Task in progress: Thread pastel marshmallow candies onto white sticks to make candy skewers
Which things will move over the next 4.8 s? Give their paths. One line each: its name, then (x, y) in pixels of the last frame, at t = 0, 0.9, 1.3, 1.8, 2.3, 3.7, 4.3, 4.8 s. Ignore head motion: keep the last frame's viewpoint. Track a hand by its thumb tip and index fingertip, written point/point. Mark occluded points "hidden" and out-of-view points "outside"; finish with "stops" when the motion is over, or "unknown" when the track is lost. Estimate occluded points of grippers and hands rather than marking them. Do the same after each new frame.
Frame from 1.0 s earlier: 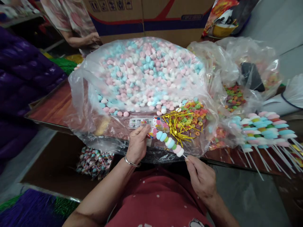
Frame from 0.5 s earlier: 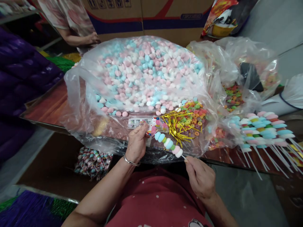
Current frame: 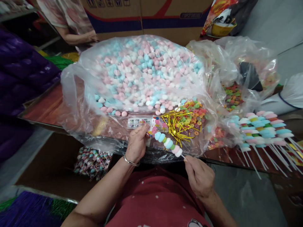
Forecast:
left hand: (150, 125)/(149, 130) (151, 124)/(151, 130) (150, 125)/(148, 136) (153, 123)/(148, 135) (152, 122)/(147, 136) (152, 125)/(146, 136) (150, 122)/(146, 133) (150, 121)/(145, 133)
right hand: (187, 162)/(182, 159) (188, 160)/(183, 158) (188, 161)/(183, 159) (190, 160)/(184, 157) (187, 159)/(182, 155) (184, 154)/(181, 160) (183, 157)/(178, 163) (184, 158)/(178, 163)

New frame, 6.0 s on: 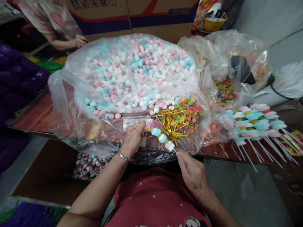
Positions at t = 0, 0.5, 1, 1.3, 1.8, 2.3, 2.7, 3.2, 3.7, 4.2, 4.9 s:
pastel marshmallow skewer with green gummies: (162, 138) (162, 139) (164, 137) (160, 140) (155, 140) (157, 139) (159, 138) (155, 141) (157, 138) (153, 140) (153, 139)
clear printed candy wrapper: (144, 129) (144, 128) (144, 127) (143, 126) (142, 124) (148, 122) (148, 122) (143, 123) (146, 125) (143, 122) (144, 121)
left hand: (145, 121)/(141, 135) (147, 123)/(143, 136) (148, 124)/(144, 137) (148, 124)/(145, 136) (153, 125)/(148, 122) (161, 132)/(163, 134) (160, 137)/(167, 138) (149, 116)/(152, 116) (153, 120)/(154, 123) (146, 113)/(151, 120) (148, 117)/(151, 121)
right hand: (180, 157)/(175, 157) (181, 157)/(175, 154) (181, 156)/(175, 153) (175, 158)/(170, 159) (171, 158)/(167, 161) (168, 156)/(164, 163) (172, 156)/(166, 161) (166, 157)/(163, 166) (173, 156)/(169, 156) (167, 158)/(165, 165) (165, 159)/(163, 165)

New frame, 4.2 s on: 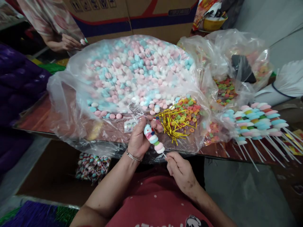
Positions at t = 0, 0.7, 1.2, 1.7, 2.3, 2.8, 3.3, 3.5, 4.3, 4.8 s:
pastel marshmallow skewer with green gummies: (154, 139) (154, 138) (154, 138) (157, 134) (154, 135) (148, 133) (151, 130) (149, 128) hidden hidden
clear printed candy wrapper: (143, 122) (144, 121) (144, 121) (150, 122) (150, 128) (145, 130) (146, 123) (145, 122) hidden hidden
left hand: (146, 113)/(151, 119) (148, 117)/(151, 121) (148, 118)/(152, 121) (147, 121)/(155, 123) (162, 130)/(161, 129) (141, 110)/(141, 116) (159, 126)/(161, 134) (158, 129)/(163, 135) (163, 155)/(175, 146) (164, 162)/(160, 165)
right hand: (168, 158)/(166, 164) (165, 159)/(163, 164) (165, 158)/(161, 165) (167, 157)/(164, 160) (163, 154)/(160, 159) (166, 158)/(163, 161) (163, 148)/(159, 150) (165, 146)/(162, 148) (159, 152)/(158, 155) (167, 163)/(169, 167)

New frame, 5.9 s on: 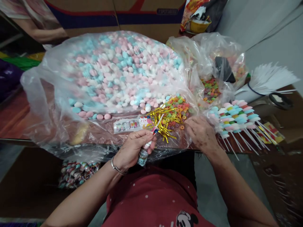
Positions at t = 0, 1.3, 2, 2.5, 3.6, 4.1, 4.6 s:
pastel marshmallow skewer with green gummies: (148, 144) (150, 154) hidden hidden hidden (134, 181) (154, 116)
clear printed candy wrapper: (146, 149) (147, 157) hidden hidden hidden (132, 186) (155, 113)
gold twist tie: hidden hidden hidden (161, 125) (162, 124) (156, 129) (148, 135)
left hand: (157, 135)/(156, 142) (168, 147)/(161, 147) (158, 147)/(162, 151) (159, 127)/(161, 127) (160, 130)/(164, 125) (134, 125)/(156, 150) (135, 149)/(147, 176)
right hand: (186, 125)/(182, 127) (164, 149)/(160, 149) (165, 144)/(162, 148) (164, 126)/(159, 127) (167, 127)/(162, 130) (160, 140)/(159, 150) (153, 138)/(149, 145)

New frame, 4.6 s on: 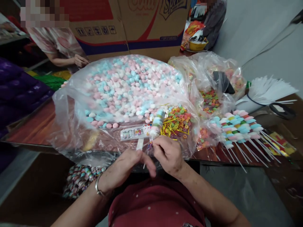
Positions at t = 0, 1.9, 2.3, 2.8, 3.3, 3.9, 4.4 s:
clear printed candy wrapper: hidden (136, 131) (147, 136) (156, 149) (160, 148) (152, 145) (147, 149)
pastel marshmallow skewer with yellow gummies: hidden hidden hidden hidden hidden (246, 128) (180, 140)
right hand: (155, 145)/(152, 152) (149, 124)/(149, 127) (156, 138)/(153, 131) (165, 141)/(162, 143) (174, 140)/(175, 147) (256, 140)/(252, 145) (205, 143)/(198, 139)

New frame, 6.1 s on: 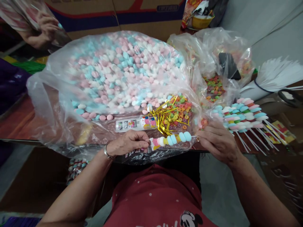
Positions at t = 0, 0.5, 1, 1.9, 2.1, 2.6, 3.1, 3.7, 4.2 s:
clear printed candy wrapper: (143, 147) (142, 150) (141, 152) (140, 150) (140, 154) (140, 151) (141, 150) (141, 151) (141, 147)
pastel marshmallow skewer with yellow gummies: (173, 140) (172, 145) (171, 145) (170, 142) (170, 144) (168, 141) (168, 142) (168, 146) (168, 141)
left hand: (151, 145)/(147, 148) (148, 147)/(144, 151) (146, 149)/(143, 152) (148, 146)/(143, 152) (148, 152)/(142, 158) (147, 150)/(143, 153) (146, 147)/(142, 152) (148, 147)/(143, 150) (147, 144)/(143, 148)
right hand: (199, 135)/(195, 137) (197, 138)/(192, 139) (196, 137)/(192, 137) (193, 138)/(193, 143) (192, 136)/(191, 140) (192, 138)/(189, 141) (192, 140)/(190, 143) (193, 141)/(190, 144) (193, 142)/(193, 150)

